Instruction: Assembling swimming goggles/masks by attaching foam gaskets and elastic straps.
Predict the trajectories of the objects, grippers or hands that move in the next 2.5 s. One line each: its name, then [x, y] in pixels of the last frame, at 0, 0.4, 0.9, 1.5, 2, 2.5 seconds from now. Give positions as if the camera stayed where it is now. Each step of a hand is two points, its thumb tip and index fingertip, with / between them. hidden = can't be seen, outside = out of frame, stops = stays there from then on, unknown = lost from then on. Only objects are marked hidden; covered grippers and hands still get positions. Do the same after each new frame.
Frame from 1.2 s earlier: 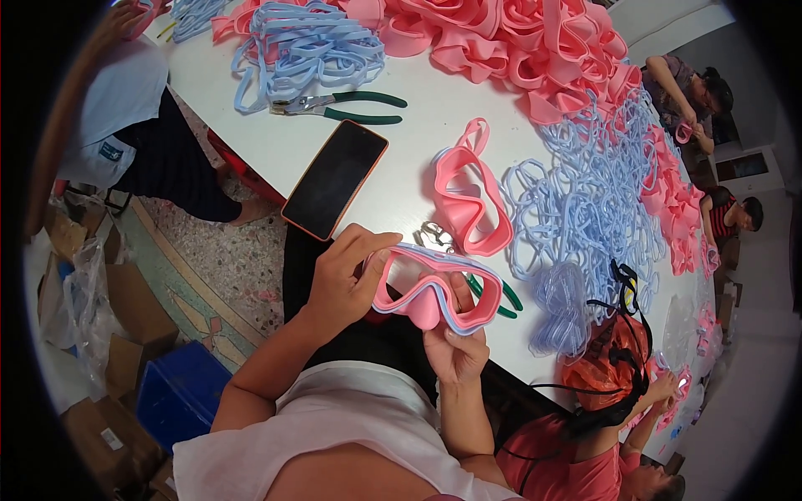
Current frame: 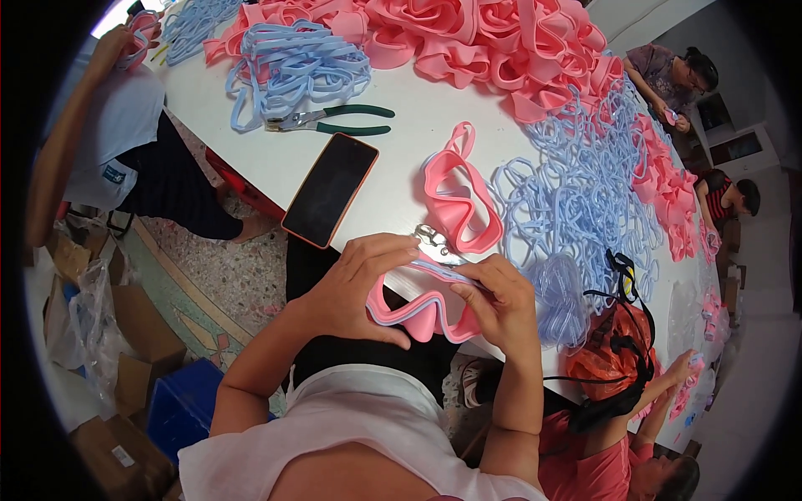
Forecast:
pink mask with blue rim: [429, 298] [429, 298] [428, 282] [422, 277] [419, 289] [428, 289]
clear mask lens: hidden hidden hidden [565, 308] [567, 301] [415, 299]
left hand: [411, 329]/[414, 251] [410, 336]/[417, 255] [409, 318]/[406, 248] [402, 307]/[384, 228] [403, 315]/[384, 238] [426, 321]/[397, 253]
right hand: [456, 285]/[461, 267] [456, 278]/[460, 255] [487, 281]/[483, 256] [570, 315]/[586, 301] [571, 298]/[577, 288] [453, 310]/[442, 271]

